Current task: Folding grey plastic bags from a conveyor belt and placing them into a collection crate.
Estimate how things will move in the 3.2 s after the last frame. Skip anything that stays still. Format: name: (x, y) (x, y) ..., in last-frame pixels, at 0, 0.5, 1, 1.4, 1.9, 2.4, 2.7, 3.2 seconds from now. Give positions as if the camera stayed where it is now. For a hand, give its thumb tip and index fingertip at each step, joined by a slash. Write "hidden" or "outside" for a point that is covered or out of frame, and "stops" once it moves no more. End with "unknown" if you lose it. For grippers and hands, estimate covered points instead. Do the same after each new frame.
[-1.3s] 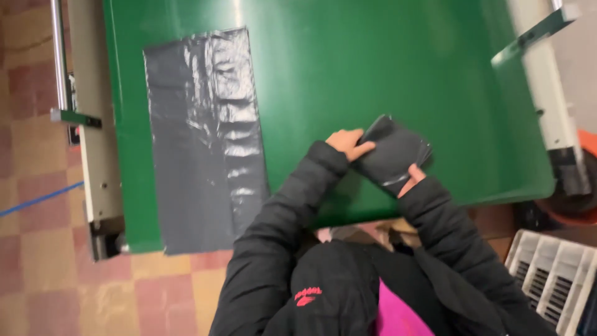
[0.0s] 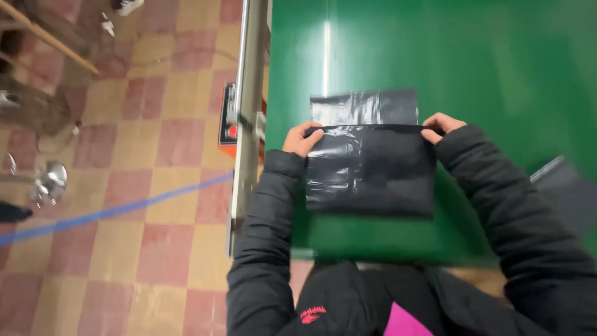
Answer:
grey plastic bag: (369, 159) (375, 147) (370, 165) (367, 175) (381, 182) (475, 196) (485, 189) (483, 196)
left hand: (322, 136)/(322, 131) (350, 108)/(345, 107) (297, 153)/(321, 152) (333, 210)/(330, 205) (373, 166)/(359, 161) (480, 184)/(472, 173) (496, 175)/(490, 164) (509, 193)/(516, 182)
right hand: (422, 134)/(424, 129) (396, 102)/(400, 92) (409, 186)/(406, 182) (358, 212)/(350, 198) (392, 196)/(386, 193) (512, 204)/(548, 200) (524, 194)/(556, 187) (541, 216)/outside

